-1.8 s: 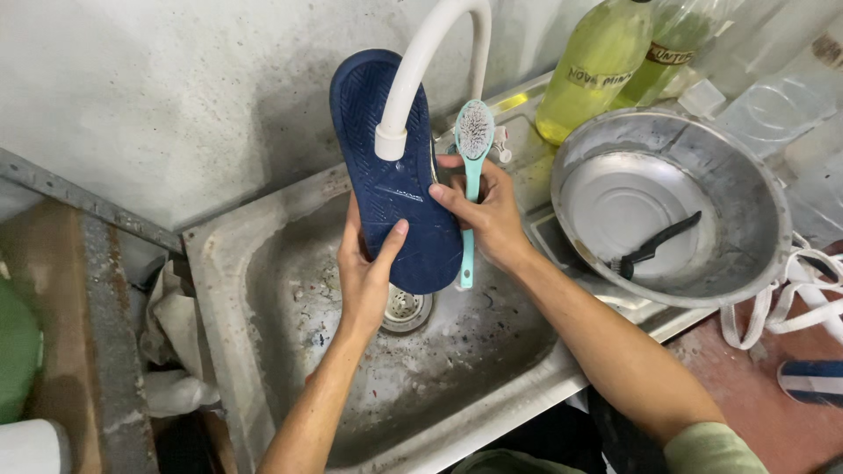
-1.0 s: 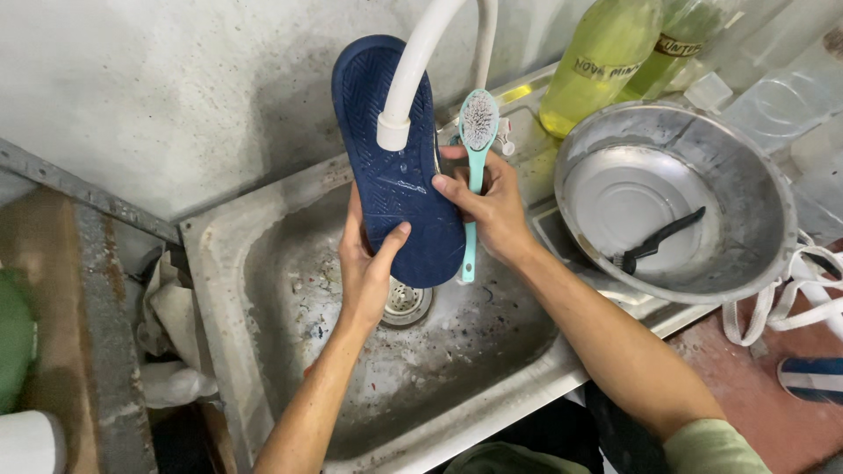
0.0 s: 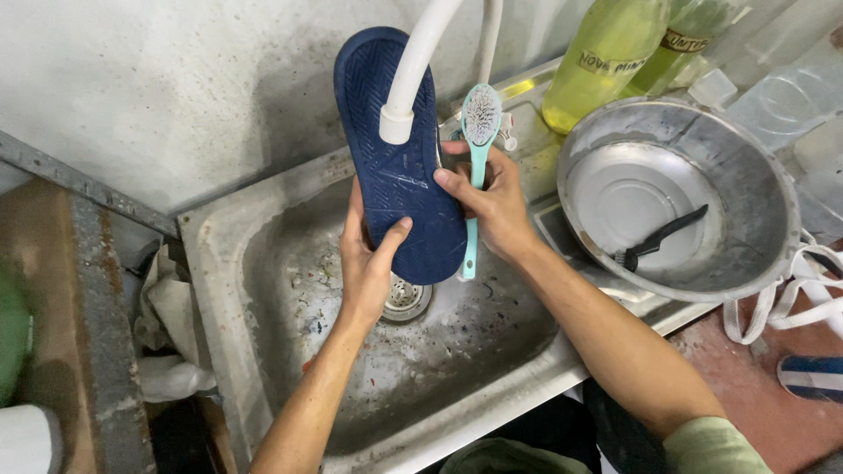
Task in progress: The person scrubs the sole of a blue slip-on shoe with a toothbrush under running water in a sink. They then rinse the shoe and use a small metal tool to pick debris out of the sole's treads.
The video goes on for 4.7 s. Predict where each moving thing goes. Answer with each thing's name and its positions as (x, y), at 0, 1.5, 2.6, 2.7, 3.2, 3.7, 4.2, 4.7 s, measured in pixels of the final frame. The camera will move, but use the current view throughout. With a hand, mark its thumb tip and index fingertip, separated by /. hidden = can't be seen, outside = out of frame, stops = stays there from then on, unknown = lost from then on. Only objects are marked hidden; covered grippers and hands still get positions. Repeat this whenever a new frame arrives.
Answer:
left hand: (414, 223)/(367, 173) (414, 226)/(370, 170) (405, 229)/(371, 173) (403, 228)/(370, 174) (379, 234)/(364, 183) (376, 231)/(366, 180) (385, 240)/(369, 181) (379, 227)/(367, 177)

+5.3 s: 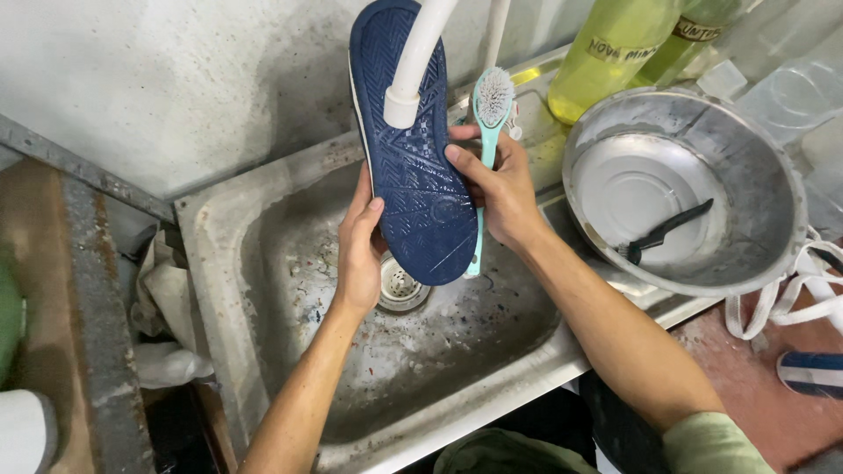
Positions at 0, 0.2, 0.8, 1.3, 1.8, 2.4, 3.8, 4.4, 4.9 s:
blue slip-on shoe: (411, 145) (410, 145) (409, 144) (408, 145) (407, 145) (409, 142) (361, 79) (373, 87) (380, 107)
mint green scrub brush: (486, 170) (485, 170) (484, 170) (485, 170) (484, 170) (487, 167) (463, 220) (475, 230) (476, 201)
left hand: (382, 203)/(370, 159) (382, 202)/(369, 159) (384, 199)/(369, 157) (383, 199)/(369, 157) (397, 198)/(370, 158) (395, 204)/(365, 158) (372, 119)/(318, 96) (370, 115)/(322, 95) (385, 127)/(337, 106)
right hand: (445, 155)/(450, 141) (444, 155)/(450, 141) (445, 157)/(451, 143) (443, 156)/(449, 142) (443, 158)/(449, 142) (446, 156)/(451, 140) (433, 225)/(412, 174) (443, 227)/(418, 180) (443, 195)/(427, 154)

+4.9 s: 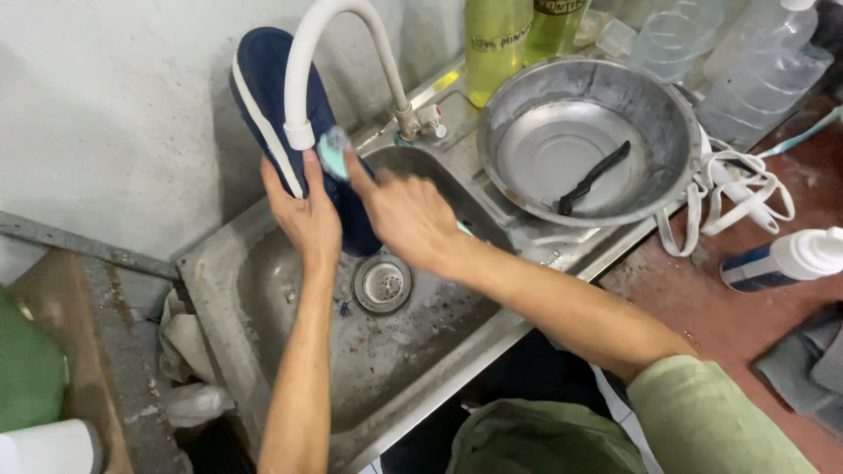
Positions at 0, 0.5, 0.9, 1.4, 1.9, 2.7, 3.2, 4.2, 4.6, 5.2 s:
blue slip-on shoe: (306, 142) (319, 164) (315, 159) (302, 170) (303, 148) (320, 140) (302, 139) (255, 134) (203, 157) (218, 241)
mint green scrub brush: (399, 196) (406, 192) (407, 226) (426, 184) (417, 192) (416, 191) (418, 190) (419, 189) (414, 192) (419, 209)
left hand: (312, 156)/(273, 151) (317, 173)/(291, 166) (316, 171)/(284, 166) (288, 184)/(275, 165) (299, 179)/(270, 151) (313, 176)/(281, 142) (299, 176)/(268, 149) (252, 164)/(225, 136) (195, 192)/(157, 162) (200, 272)/(196, 245)
right hand: (367, 198)/(350, 169) (375, 191)/(350, 161) (383, 237)/(359, 212) (384, 154)/(373, 148) (389, 172)/(376, 153) (396, 170)/(380, 152) (395, 168)/(379, 152) (396, 174)/(381, 158) (395, 175)/(378, 162) (394, 191)/(380, 182)

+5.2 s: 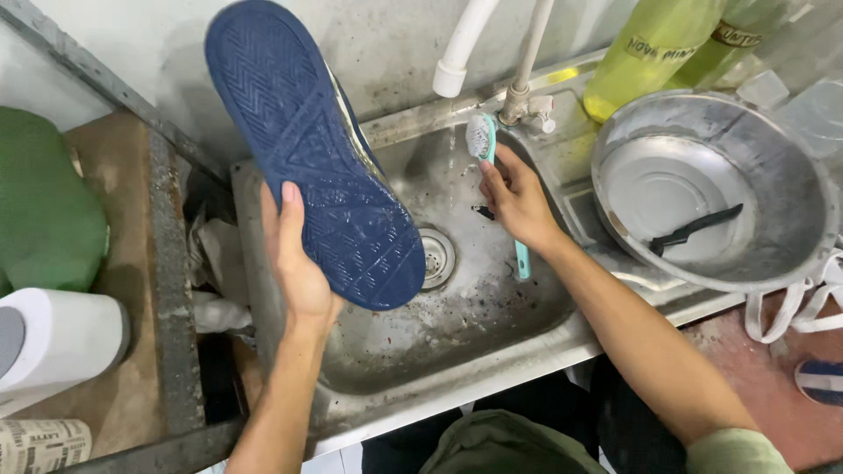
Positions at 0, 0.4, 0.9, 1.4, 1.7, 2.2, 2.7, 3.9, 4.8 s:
blue slip-on shoe: (316, 161) (332, 196) (329, 197) (302, 198) (302, 194) (278, 196) (281, 189) (272, 193) (284, 193)
mint green scrub brush: (504, 196) (506, 199) (498, 197) (462, 214) (502, 185) (460, 193) (440, 189) (461, 175) (440, 185)
left hand: (293, 188)/(287, 156) (305, 224)/(304, 193) (318, 235)/(290, 200) (340, 232)/(271, 210) (343, 232)/(276, 209) (324, 235)/(246, 214) (337, 239)/(248, 219) (326, 239)/(242, 220) (346, 245)/(259, 224)
right hand: (487, 169)/(473, 154) (494, 171)/(483, 158) (491, 184)/(488, 167) (413, 260)/(405, 245) (443, 221)/(439, 189) (399, 243)/(395, 208) (384, 257)/(383, 221) (400, 218)/(407, 219) (376, 243)/(391, 219)

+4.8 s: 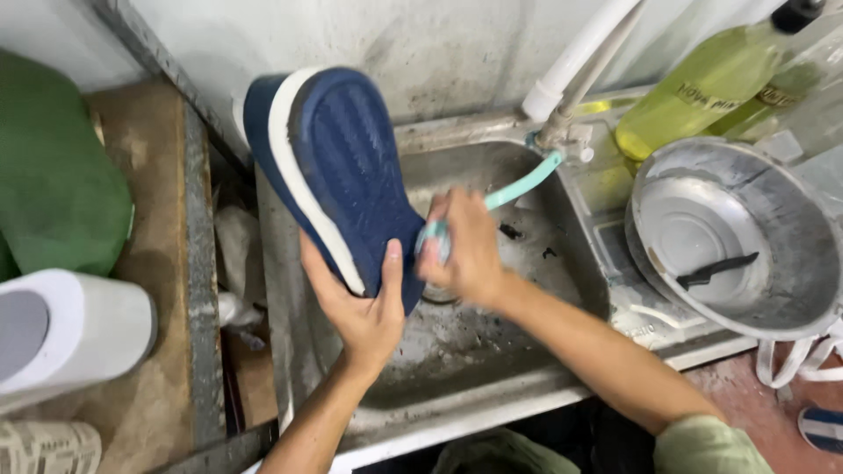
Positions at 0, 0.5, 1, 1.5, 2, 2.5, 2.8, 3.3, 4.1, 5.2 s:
mint green scrub brush: (491, 201) (504, 199) (550, 185) (512, 202) (517, 195) (497, 211) (521, 204) (520, 205) (528, 210) (556, 206)
left hand: (395, 252)/(310, 221) (380, 245)/(305, 212) (373, 237)/(306, 204) (382, 253)/(307, 211) (385, 256)/(300, 218) (391, 252)/(313, 214) (391, 250)/(310, 214) (392, 251)/(315, 213) stops
right hand: (418, 252)/(433, 230) (412, 258)/(426, 238) (444, 203)/(455, 197) (494, 214)/(464, 230) (463, 217)/(471, 242) (443, 235)/(459, 265) (444, 224)/(462, 254) (441, 236)/(459, 264) (439, 229)/(450, 260) (448, 215)/(462, 248)

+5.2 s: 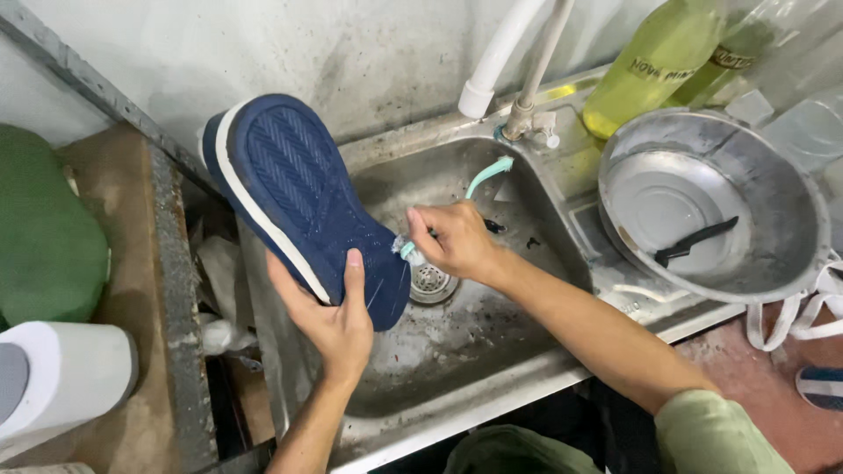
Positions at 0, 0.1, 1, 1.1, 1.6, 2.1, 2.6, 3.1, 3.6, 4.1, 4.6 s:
blue slip-on shoe: (310, 213) (315, 216) (321, 216) (323, 215) (308, 215) (372, 216) (374, 223) (393, 234) (530, 143) (473, 154) (481, 156)
mint green scrub brush: (458, 208) (451, 222) (468, 214) (456, 221) (455, 214) (645, 278) outside outside stops
left hand: (358, 262)/(279, 238) (361, 262)/(284, 239) (358, 257)/(293, 233) (363, 257)/(291, 234) (353, 262)/(276, 237) (389, 249)/(329, 208) (393, 255)/(334, 216) (417, 264)/(356, 213) (538, 187)/(472, 111) (502, 104)/(510, 98) (453, 60)/(471, 53)
right hand: (411, 220)/(431, 251) (394, 248)/(417, 273) (403, 244)/(417, 268) (398, 257)/(417, 276) (415, 224)/(437, 251) (432, 205)/(472, 184) (559, 211)/(584, 165) (534, 188)/(545, 158) (538, 126)/(546, 97) (479, 132)/(482, 119) (478, 126)/(494, 108)

